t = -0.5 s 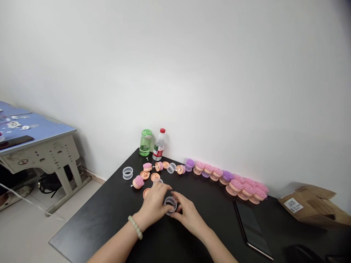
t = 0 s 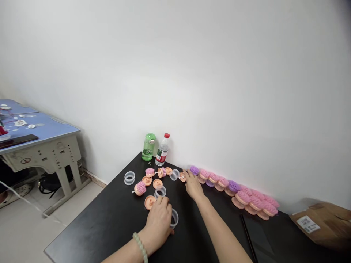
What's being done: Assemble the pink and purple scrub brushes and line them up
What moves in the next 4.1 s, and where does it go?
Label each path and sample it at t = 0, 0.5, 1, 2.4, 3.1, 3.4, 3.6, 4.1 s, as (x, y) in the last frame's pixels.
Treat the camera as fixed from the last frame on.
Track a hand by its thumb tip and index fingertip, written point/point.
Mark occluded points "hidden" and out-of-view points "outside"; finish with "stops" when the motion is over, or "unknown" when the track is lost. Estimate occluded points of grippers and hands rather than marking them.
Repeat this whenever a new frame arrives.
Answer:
clear plastic brush body: (173, 218) (179, 215) (184, 228) (191, 236) (193, 228) (195, 229) (192, 228) (188, 232)
pink bristle brush head: (183, 176) (195, 209) (196, 233) (202, 237) (207, 235) (209, 235) (205, 235) (202, 237)
left hand: (173, 233)/(172, 211) (173, 223)/(184, 203) (179, 231)/(189, 222) (202, 262)/(194, 228) (193, 244)/(192, 206) (195, 241)/(195, 218) (191, 229)/(192, 211) (198, 246)/(192, 224)
right hand: (188, 184)/(182, 171) (192, 212)/(193, 203) (194, 236)/(195, 220) (198, 237)/(199, 220) (201, 239)/(205, 221) (200, 239)/(207, 221) (200, 240)/(206, 221) (196, 241)/(203, 220)

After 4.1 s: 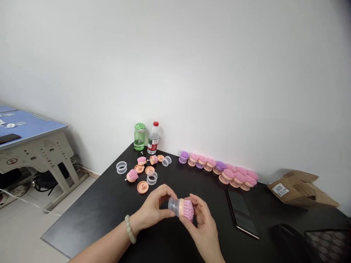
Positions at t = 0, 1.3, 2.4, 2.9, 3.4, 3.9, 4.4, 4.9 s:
clear plastic brush body: (174, 207) (149, 174) (175, 203) (174, 205) (173, 209) (180, 216) (180, 212) (179, 209)
pink bristle brush head: (186, 209) (141, 168) (164, 200) (165, 201) (165, 203) (170, 211) (169, 207) (169, 204)
peach brush cap: (143, 187) hidden (183, 205) (181, 209) (178, 213) (185, 219) (185, 214) (184, 211)
left hand: (180, 216)/(178, 200) (147, 175)/(144, 160) (178, 221)/(169, 195) (175, 221)/(169, 195) (175, 209)/(171, 204) (184, 231)/(179, 208) (181, 221)/(176, 204) (179, 216)/(176, 201)
right hand: (182, 214)/(189, 196) (137, 195)/(131, 187) (181, 213)/(186, 198) (180, 217)/(183, 200) (185, 220)/(178, 205) (186, 208)/(183, 213) (191, 206)/(189, 201) (248, 197)/(247, 194)

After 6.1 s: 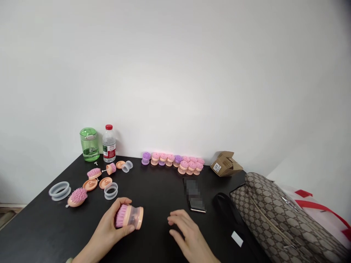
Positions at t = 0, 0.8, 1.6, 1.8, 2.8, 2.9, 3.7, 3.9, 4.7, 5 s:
clear plastic brush body: (134, 217) hidden hidden (136, 217) (142, 229) (143, 226) (148, 207) (164, 184) (174, 170) (174, 170)
pink bristle brush head: (123, 216) hidden hidden (127, 214) (134, 232) (136, 227) (150, 201) (165, 180) (175, 166) (175, 166)
peach brush cap: (140, 218) hidden hidden (142, 219) (146, 230) (147, 226) (146, 212) (162, 187) (173, 172) (173, 172)
right hand: (175, 226)/(169, 222) (192, 208)/(204, 192) (203, 201)/(207, 188) (186, 213)/(188, 194) (138, 236)/(134, 221) (140, 230)/(137, 218) (151, 206)/(150, 195) (166, 183)/(166, 175) (155, 172)/(154, 169) (127, 171)/(121, 164)

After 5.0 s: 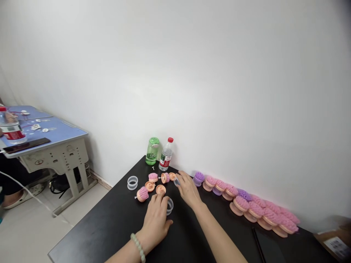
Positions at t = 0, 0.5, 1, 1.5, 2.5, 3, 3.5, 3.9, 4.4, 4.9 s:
clear plastic brush body: (169, 206) (169, 204) (168, 213) (167, 213) (163, 212) stops
clear plastic brush body: (177, 180) (179, 200) (183, 230) (212, 255) outside (194, 253) (189, 238) (190, 248) (190, 253) (193, 261)
peach brush cap: (172, 176) (177, 189) (184, 209) (219, 235) (176, 218) stops
pink bristle brush head: (165, 178) (165, 178) (165, 178) (165, 178) (165, 178) (169, 182) (222, 246) (207, 256) outside outside
left hand: (167, 221)/(170, 200) (167, 216)/(170, 203) (171, 225)/(173, 209) (176, 234)/(178, 210) outside/(200, 256) outside/(193, 247) (204, 262)/(192, 237) outside/(198, 245) outside/(201, 253) outside/(204, 256)
right hand: (180, 184)/(176, 175) (173, 197)/(172, 189) (190, 207)/(190, 201) (220, 231)/(213, 228) (185, 209)/(181, 196) (166, 182)/(167, 176) (222, 252)/(218, 229) (208, 262)/(206, 241) outside/(203, 251) outside/(202, 245)

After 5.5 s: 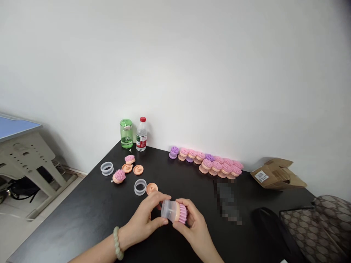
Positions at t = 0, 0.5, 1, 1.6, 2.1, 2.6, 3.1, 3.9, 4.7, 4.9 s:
clear plastic brush body: (169, 210) (162, 217) (157, 239) (161, 212) (167, 210) (163, 205) (161, 205) (166, 208) (163, 206) (163, 207)
peach brush cap: (152, 188) (152, 188) (152, 188) (172, 203) (174, 213) (169, 209) (166, 211) (172, 211) (169, 210) (169, 211)
pink bristle brush head: (181, 213) (172, 218) (168, 239) (152, 200) (157, 204) (154, 198) (154, 200) (156, 204) stops
left hand: (171, 222)/(172, 200) (171, 225)/(169, 211) outside/(173, 239) (161, 222)/(159, 196) (169, 224)/(161, 200) (166, 210)/(159, 199) (166, 209)/(159, 200) (169, 224)/(159, 199) (167, 218)/(158, 199) (167, 221)/(158, 200)
right hand: (173, 220)/(175, 204) (168, 225)/(171, 206) (157, 200)/(153, 185) (172, 208)/(168, 196) (162, 222)/(173, 201) (168, 218)/(170, 197) (172, 216)/(166, 202) (169, 215)/(167, 200) (171, 217)/(169, 200) (169, 219)/(170, 199)

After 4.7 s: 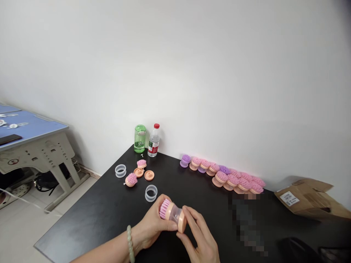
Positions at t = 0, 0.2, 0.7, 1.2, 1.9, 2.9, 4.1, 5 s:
clear plastic brush body: (175, 215) (175, 216) (176, 217) (177, 217) (176, 218) (183, 221) (182, 219) (187, 221)
peach brush cap: (182, 221) (182, 222) (183, 224) (184, 219) (183, 224) (190, 224) (189, 225) hidden
pink bristle brush head: (166, 209) (166, 210) (167, 211) (167, 211) (167, 211) (172, 214) (171, 212) (182, 213)
left hand: (180, 229)/(170, 207) (181, 232)/(170, 208) (180, 230)/(172, 212) (181, 230)/(172, 207) (182, 232)/(172, 208) (181, 235)/(177, 209) (181, 226)/(177, 209) (179, 227)/(179, 205)
right hand: (183, 229)/(181, 209) (182, 231)/(183, 209) (184, 233)/(180, 215) (183, 225)/(182, 209) (182, 230)/(181, 215) (186, 227)/(186, 216) (184, 231)/(187, 216) (185, 223)/(183, 208)

